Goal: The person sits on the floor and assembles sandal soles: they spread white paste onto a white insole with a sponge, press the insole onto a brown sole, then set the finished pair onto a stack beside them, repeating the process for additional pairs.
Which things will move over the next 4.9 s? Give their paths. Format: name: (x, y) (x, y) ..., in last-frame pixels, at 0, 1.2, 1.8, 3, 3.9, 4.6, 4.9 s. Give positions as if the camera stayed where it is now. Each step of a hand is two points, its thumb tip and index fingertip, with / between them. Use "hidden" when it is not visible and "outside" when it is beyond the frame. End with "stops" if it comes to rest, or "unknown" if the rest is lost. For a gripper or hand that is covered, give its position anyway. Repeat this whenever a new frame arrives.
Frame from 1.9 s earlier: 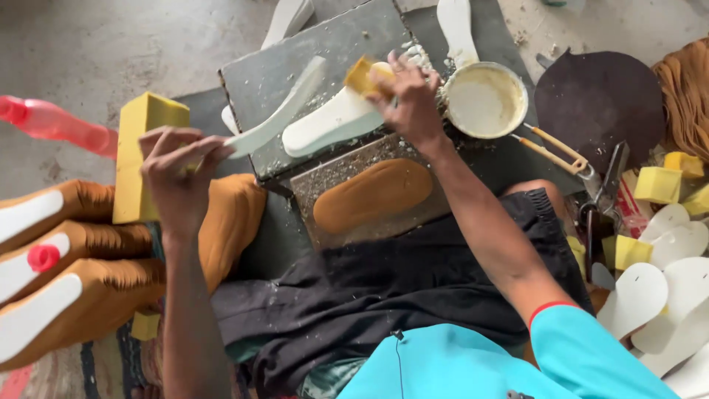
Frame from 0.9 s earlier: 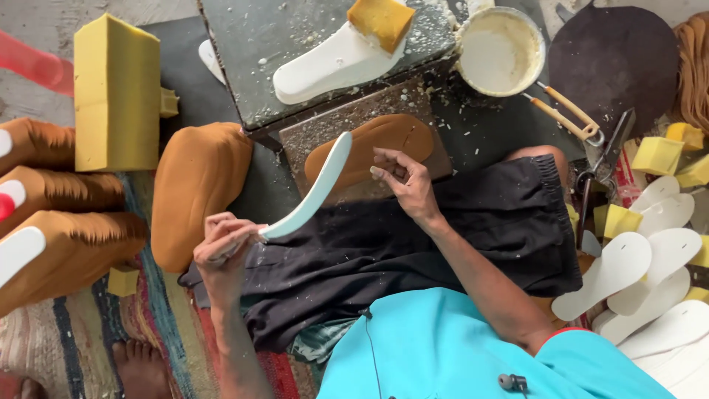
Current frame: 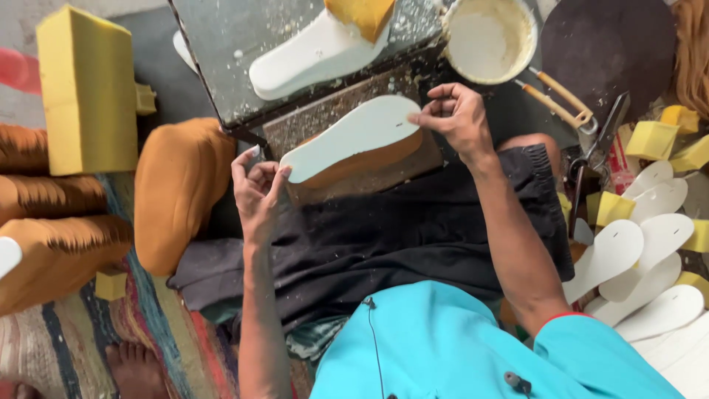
yellow paste sponge: (360, 13) (360, 13) (360, 13) (360, 13) (360, 13) (522, 19) (519, 43)
white insole: (350, 135) (358, 139) (334, 155) hidden hidden hidden hidden
white insole: (315, 55) (315, 55) (315, 55) (315, 55) (315, 55) (344, 48) (341, 54)
brown sole: hidden hidden hidden (358, 133) (359, 142) (368, 153) (368, 153)
left hand: (285, 168)/(258, 148) (315, 166)/(316, 132) (138, 187)/(111, 187) (295, 158)/(290, 143) (307, 165)/(293, 160) (287, 102)/(280, 86) (286, 101)/(279, 79)
right hand: (415, 111)/(431, 90) (401, 156)/(375, 133) (384, 285)/(379, 287) (419, 111)/(420, 100) (406, 127)/(425, 116) (521, 48)/(532, 13) (518, 65)/(521, 41)

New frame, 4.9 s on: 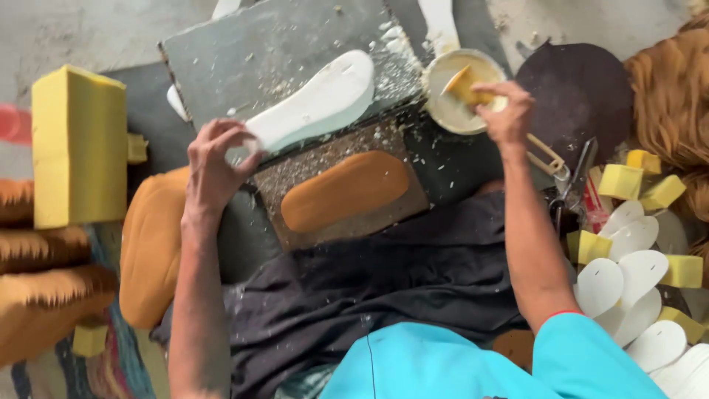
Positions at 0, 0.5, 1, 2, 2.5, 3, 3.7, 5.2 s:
yellow paste sponge: (468, 88) (297, 67) (353, 36) (316, 106) (338, 49) (330, 91) stops
white insole: (308, 104) (285, 95) (303, 108) (299, 89) (241, 114) (247, 230) (329, 180) (333, 191)
left hand: (258, 149)/(250, 129) (243, 146)/(253, 132) (257, 172)/(255, 154) (247, 148)/(247, 134) (185, 158)/(175, 150) (181, 274)/(180, 270) (268, 216)/(246, 204) (287, 206)/(281, 191)
right hand: (471, 104)/(470, 84) (313, 95)/(285, 72) (360, 54)/(349, 37) (328, 126)/(302, 109) (351, 62)/(351, 26) (305, 157)/(297, 123) (391, 158)/(399, 130) (389, 199)/(376, 183)

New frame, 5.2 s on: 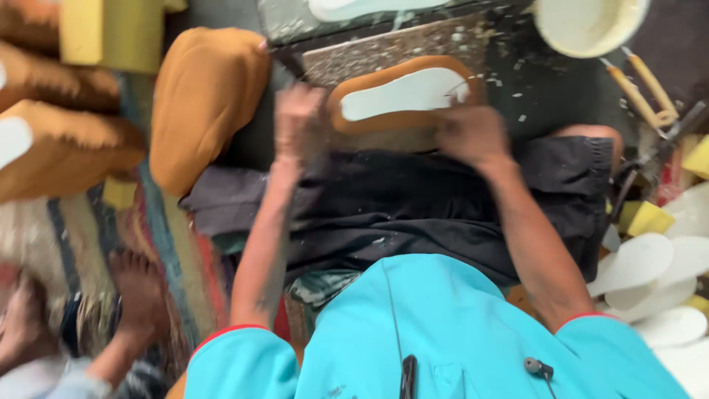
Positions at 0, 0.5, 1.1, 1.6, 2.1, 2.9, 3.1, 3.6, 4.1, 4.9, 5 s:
yellow paste sponge: outside outside outside outside outside outside (593, 6) outside outside outside outside
white insole: (374, 6) (374, 6) (374, 6) (374, 6) (374, 6) outside outside outside outside outside outside
brown sole: hidden (229, 83) (422, 60) (392, 86) (415, 105) stops
left hand: (331, 110)/(328, 91) (233, 124)/(243, 115) (332, 91)/(323, 64) (326, 108)/(316, 99) (310, 66)/(292, 45) (374, 35)/outside (387, 30)/outside (415, 28)/outside (316, 31)/(327, 1) (346, 25)/outside outside
right hand: (442, 130)/(433, 109) (420, 167)/(444, 140) (497, 51)/(500, 35) (439, 77)/(457, 72) (501, 6)/(519, 22) (594, 25)/outside (580, 22)/(581, 12) (619, 2)/outside outside outside outside

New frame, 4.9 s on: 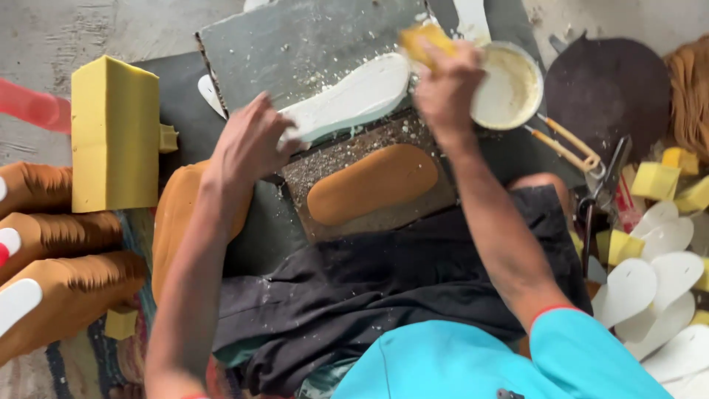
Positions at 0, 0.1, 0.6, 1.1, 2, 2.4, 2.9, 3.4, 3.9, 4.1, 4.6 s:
yellow paste sponge: (427, 44) (403, 61) (307, 155) (412, 85) (377, 61) stops
white insole: (346, 100) (336, 105) (336, 105) (330, 109) (294, 187) (368, 176) (358, 184) (357, 185) (359, 185) (361, 183) (347, 184)
left hand: (297, 144)/(298, 120) (329, 82)/(335, 66) (340, 66)/(344, 35) (276, 151)/(276, 140) (218, 233)/(209, 222) (304, 206)/(280, 184) (311, 204)/(287, 190) (316, 200)/(296, 192) (324, 208)/(312, 186) (324, 213)/(326, 176) (171, 206)/(160, 214)
right hand: (425, 62)/(420, 40) (409, 93)/(408, 65) (328, 181)/(310, 153) (412, 109)/(406, 85) (366, 135)/(366, 99) (427, 156)/(439, 139) (404, 169)/(419, 158) (408, 195)/(391, 182) (400, 216)/(369, 185) (396, 219)/(367, 186) (523, 193)/(511, 188)

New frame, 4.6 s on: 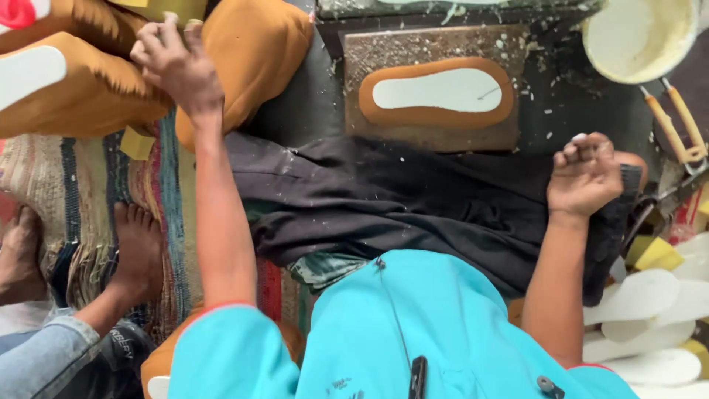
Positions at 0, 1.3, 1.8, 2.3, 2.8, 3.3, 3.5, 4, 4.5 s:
brown sole: hidden (194, 43) (362, 100) (370, 147) (402, 138) (418, 111) (419, 109) (384, 147) (419, 146)
brown sole: hidden hidden hidden hidden hidden hidden hidden (291, 48) (440, 99)
left hand: (194, 24)/(179, 31) (156, 67)/(151, 60) (376, 136)/(399, 121) (356, 135)/(377, 115) (346, 155)/(349, 139) (222, 48)/(226, 55) (202, 37)/(168, 23) (268, 76)/(267, 55) (383, 150)/(416, 127)
right hand: (608, 148)/(597, 138) (421, 141)/(422, 124) (429, 135)/(430, 121) (437, 145)/(447, 100) (467, 131)/(463, 126) (470, 111)/(472, 106) (465, 111)/(470, 102) (434, 164)/(410, 151) (444, 124)/(447, 109)

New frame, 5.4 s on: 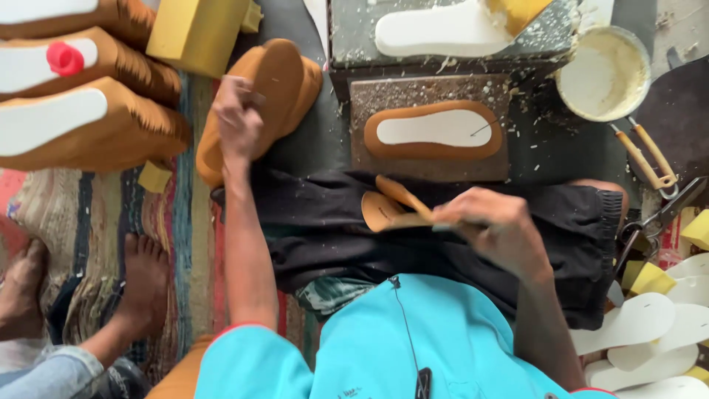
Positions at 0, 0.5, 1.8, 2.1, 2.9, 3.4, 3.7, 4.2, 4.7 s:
brown sole: (408, 217) (447, 214) (437, 225) (454, 219) (333, 244) (344, 226) (348, 228) (341, 229) (339, 236)
brown sole: (403, 196) (452, 200) (440, 215) hidden hidden hidden hidden hidden hidden
brown sole: (274, 89) (445, 190) (449, 192) (459, 200) hidden hidden hidden hidden hidden
bunch of brown soles: hidden hidden hidden hidden hidden hidden (245, 98) (244, 93) (272, 157)
left hand: (247, 106)/(247, 85) (399, 222)/(429, 203) (394, 229)/(432, 206) (415, 217)/(436, 202) (292, 232)/(285, 213) (244, 75)/(220, 64) (243, 82)/(211, 65) (249, 99)/(225, 92) (270, 165)/(268, 160)
right hand: (455, 216)/(450, 199) (456, 209)/(457, 198) (451, 213)/(464, 202) (469, 217)/(478, 206) (375, 220)/(385, 213) (395, 210)/(402, 201) (400, 212)/(404, 202) (402, 207)/(410, 191) (393, 214)/(409, 183)

